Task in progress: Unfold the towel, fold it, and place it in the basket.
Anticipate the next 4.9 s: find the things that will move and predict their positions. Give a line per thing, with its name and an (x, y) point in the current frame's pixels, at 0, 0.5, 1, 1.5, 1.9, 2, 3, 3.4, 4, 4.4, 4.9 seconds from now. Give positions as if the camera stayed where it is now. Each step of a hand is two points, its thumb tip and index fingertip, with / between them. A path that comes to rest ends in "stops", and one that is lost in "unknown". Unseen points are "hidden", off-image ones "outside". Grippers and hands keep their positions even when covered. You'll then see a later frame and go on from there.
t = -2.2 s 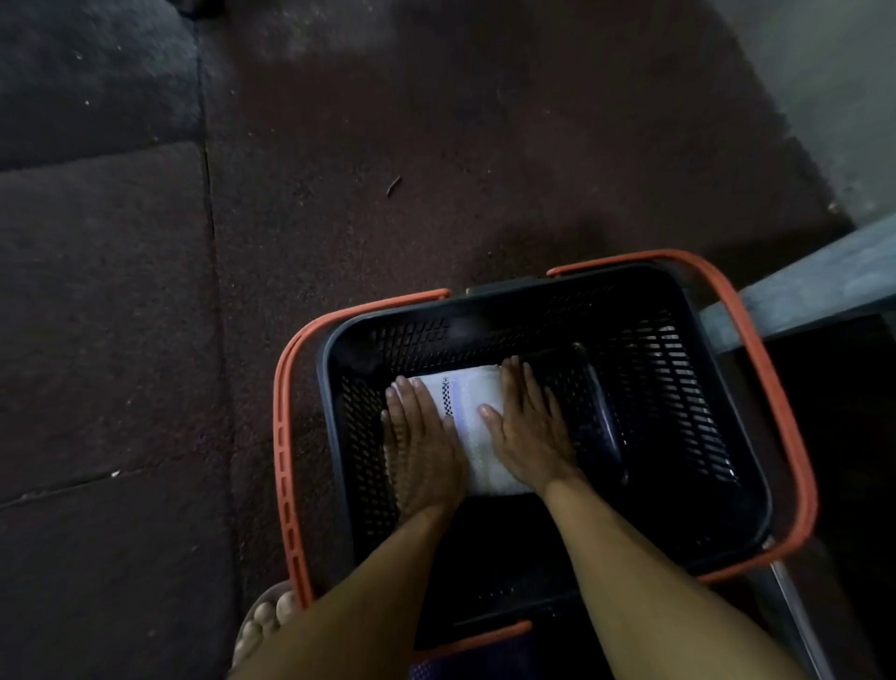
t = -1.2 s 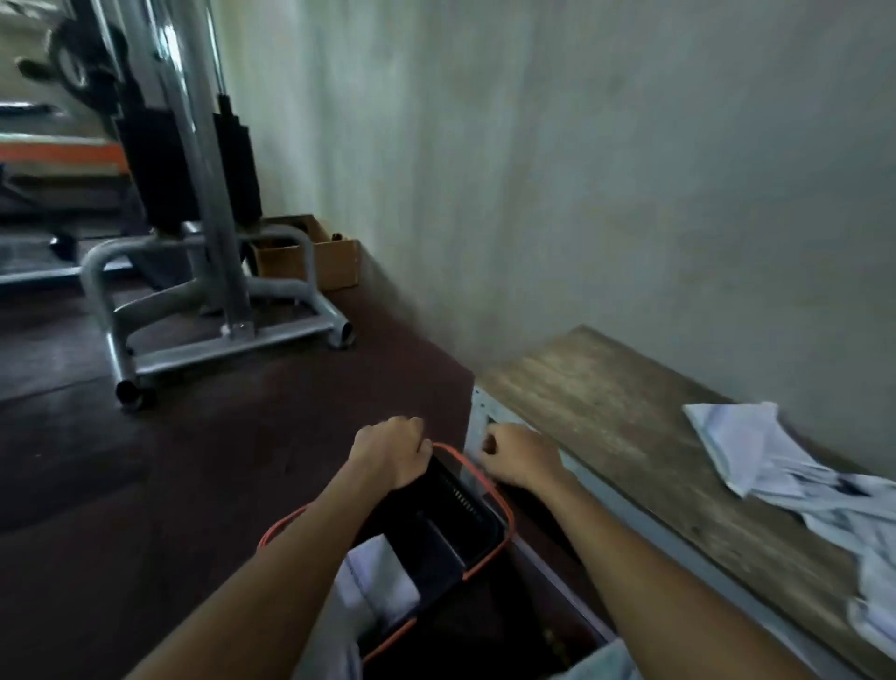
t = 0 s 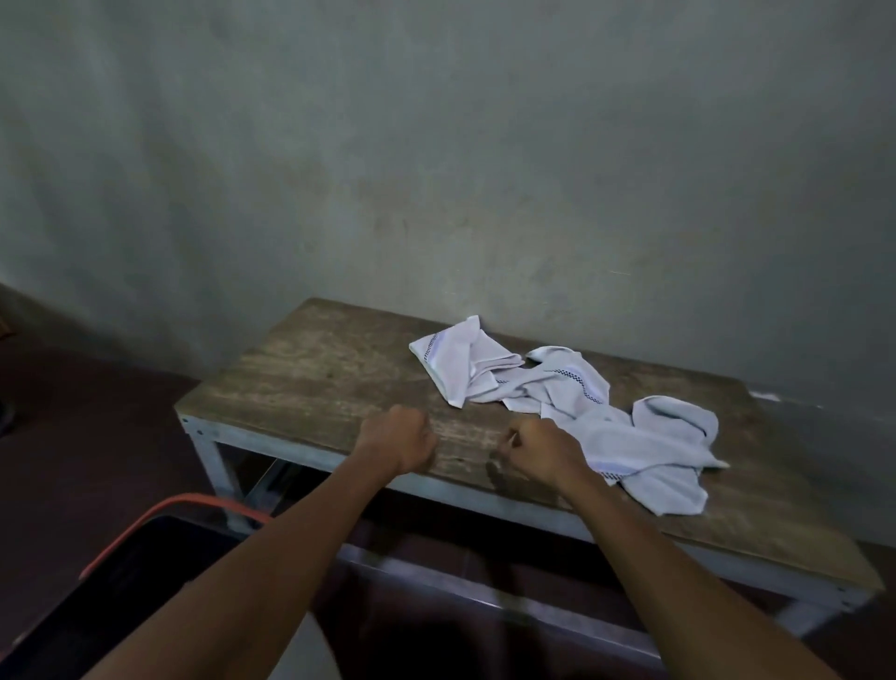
white towel with checkered stripe: (463, 359) (460, 358) (467, 351) (443, 372) (425, 385) (424, 384) (453, 295) (472, 244) (525, 204) (518, 219) (485, 301)
left hand: (431, 425)/(419, 429) (455, 401)/(440, 394) (458, 367)/(452, 365) (438, 260)/(435, 257) (401, 232)/(412, 227) (389, 225)/(403, 224) (325, 19)/(331, 19) outside outside outside outside
right hand: (502, 435)/(503, 442) (460, 393)/(470, 406) (464, 355)/(475, 363) (440, 284)/(441, 281) (415, 299)/(413, 297) (414, 300)/(418, 305) (588, 165)/(605, 167) outside outside outside outside

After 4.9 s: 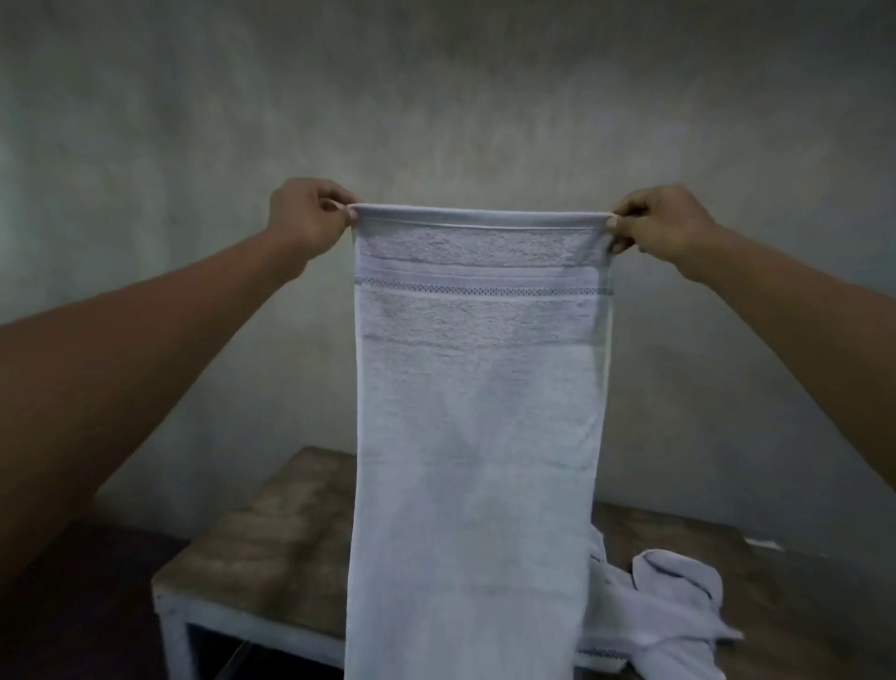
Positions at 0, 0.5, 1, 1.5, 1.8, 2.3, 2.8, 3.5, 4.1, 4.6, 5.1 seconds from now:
white towel with checkered stripe: (476, 463) (458, 550) (454, 599) (455, 599) (455, 600) (455, 600) (456, 591) (446, 571) (456, 567) (454, 528) (508, 503)
left hand: (357, 210)/(357, 202) (344, 447)/(349, 446) (340, 667)/(344, 655) (346, 624)/(342, 623) (344, 660)/(341, 654) (355, 662)/(344, 650) (357, 641)/(357, 634) (371, 663)/(371, 642) (366, 628)/(367, 626) (352, 496)/(355, 493) (379, 344)/(384, 358)
right hand: (611, 224)/(606, 227) (560, 449)/(558, 453) (552, 649)/(545, 650) (561, 606)/(564, 615) (571, 675)/(568, 668) outside/(557, 674) (565, 641)/(559, 632) (540, 536)/(538, 534) (560, 563)/(559, 566) (579, 480)/(579, 484) (630, 358)/(633, 365)

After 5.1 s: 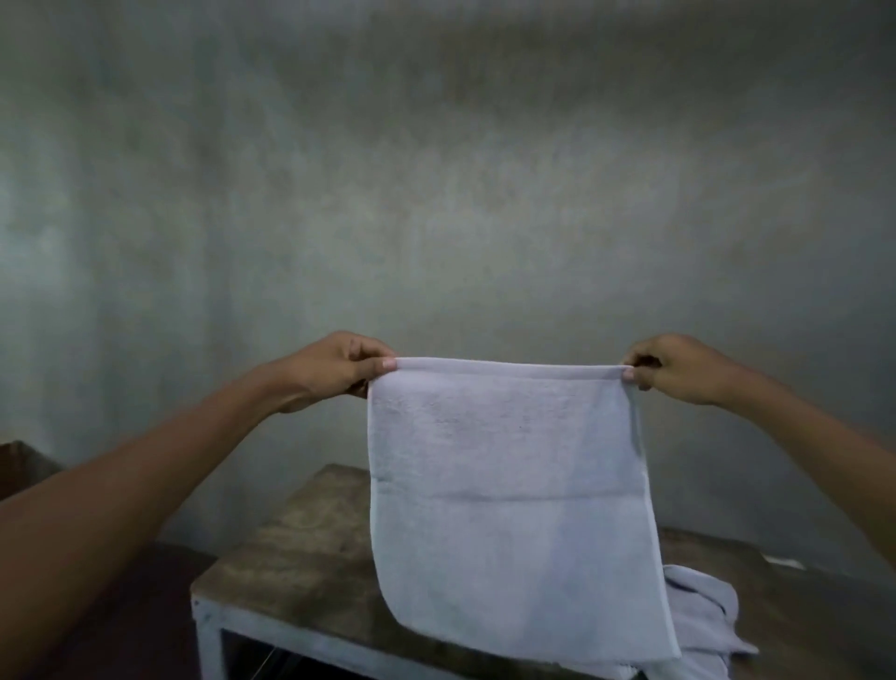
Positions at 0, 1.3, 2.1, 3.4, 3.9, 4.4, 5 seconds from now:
white towel with checkered stripe: (515, 508) (543, 556) (559, 559) (532, 642) (527, 620) (533, 601) (576, 544)
left hand: (397, 365)/(402, 377) (412, 498)/(416, 499) (475, 547)/(471, 518) (532, 536)/(515, 537) (496, 545)/(481, 557) (512, 548)/(485, 553) (485, 479)/(475, 483)
right hand: (626, 374)/(628, 381) (616, 407)/(616, 412) (604, 426)/(605, 428) (567, 469)/(566, 477) (558, 457)/(558, 467) (597, 442)/(602, 455) (695, 402)/(703, 417)

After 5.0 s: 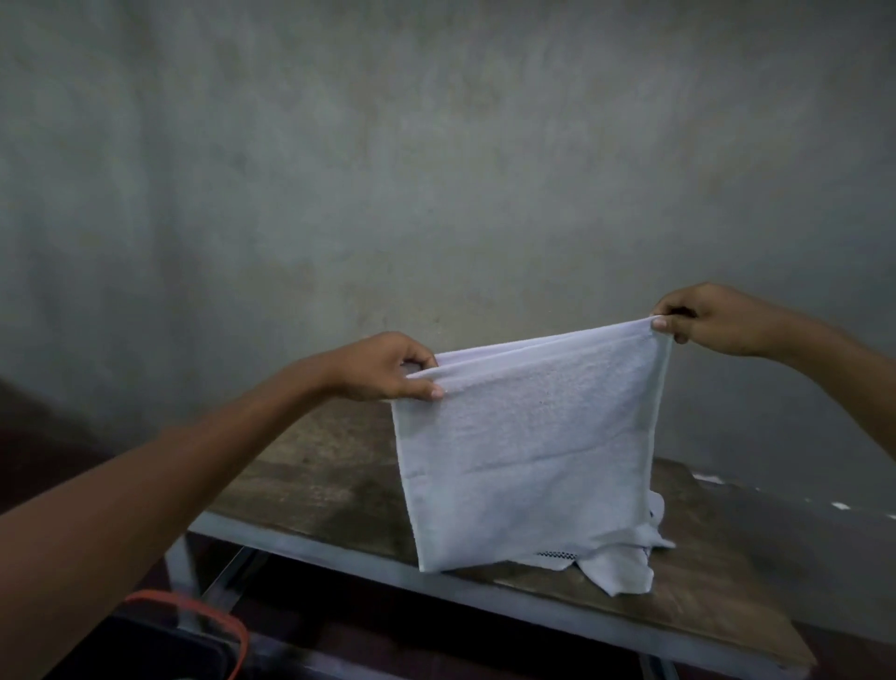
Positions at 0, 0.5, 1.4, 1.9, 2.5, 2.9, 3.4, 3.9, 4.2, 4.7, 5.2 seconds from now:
white towel with checkered stripe: (529, 449) (548, 438) (506, 461) (475, 407) (465, 554) (460, 548) (459, 536) (457, 520) (455, 509) (432, 409) (400, 475)
left hand: (446, 387)/(436, 391) (430, 342)/(441, 335) (389, 376)/(392, 373) (371, 367)/(375, 359) (365, 539)/(370, 537) (373, 504)/(376, 509) (370, 485)/(377, 488) (369, 477)/(371, 461) (360, 463)/(366, 462) (323, 348)/(331, 345) (295, 431)/(303, 432)
right hand: (657, 322)/(663, 337) (681, 317)/(683, 329) (612, 376)/(614, 380) (596, 375)/(593, 377) (557, 535)/(550, 538) (534, 498)/(529, 498) (533, 485)/(528, 490) (541, 480)/(531, 468) (543, 461)/(536, 459) (536, 373)/(532, 375) (500, 439)/(497, 442)

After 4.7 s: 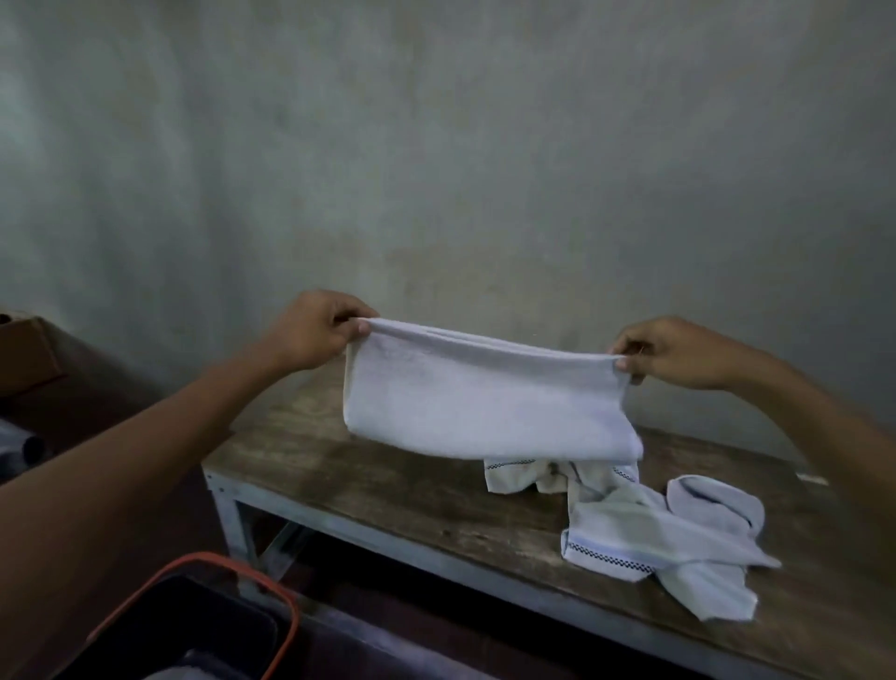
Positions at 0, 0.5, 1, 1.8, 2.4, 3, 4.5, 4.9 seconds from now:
white towel with checkered stripe: (489, 395) (451, 469) (443, 516) (433, 503) (434, 497) (429, 484) (386, 481) (383, 483)
left hand: (363, 322)/(373, 319) (335, 414)/(345, 415) (374, 437)/(375, 441) (422, 522)/(396, 509) (525, 581)/(521, 557) (485, 517)/(485, 518) (324, 467)/(322, 467) (318, 463)/(314, 471)
right hand: (618, 356)/(614, 359) (569, 432)/(565, 436) (536, 490)/(535, 500) (509, 499)/(508, 489) (530, 494)/(547, 505) (511, 440)/(506, 453) (380, 436)/(385, 435) (378, 440)/(378, 436)

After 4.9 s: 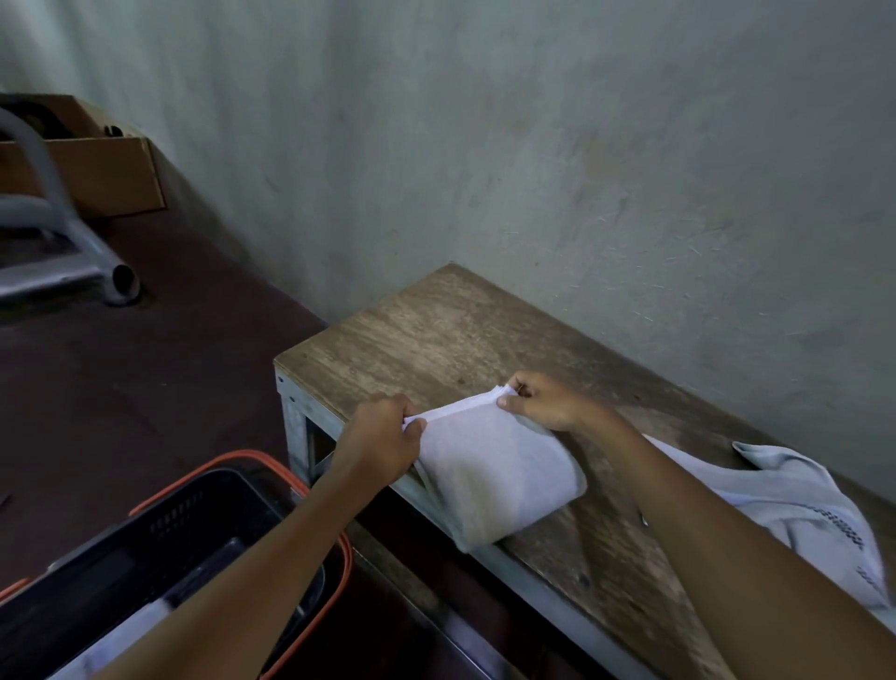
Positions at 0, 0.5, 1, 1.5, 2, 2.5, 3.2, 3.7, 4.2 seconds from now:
white towel with checkered stripe: (500, 467) (511, 516) (646, 405) (591, 543) stops
left hand: (419, 412)/(411, 419) (446, 458)/(429, 447) (578, 371)/(579, 358) (536, 437)/(538, 439) (572, 517)/(551, 469) (523, 450)/(520, 419) (541, 482)/(540, 479) (535, 478)/(541, 482) (577, 511)/(562, 465)
right hand: (498, 401)/(499, 395) (528, 451)/(515, 443) (700, 401)/(701, 379) (643, 476)/(649, 494) (613, 532)/(618, 477) (616, 497)/(629, 452) (610, 509)/(596, 474) (613, 509)/(596, 473) (595, 505)/(597, 462)

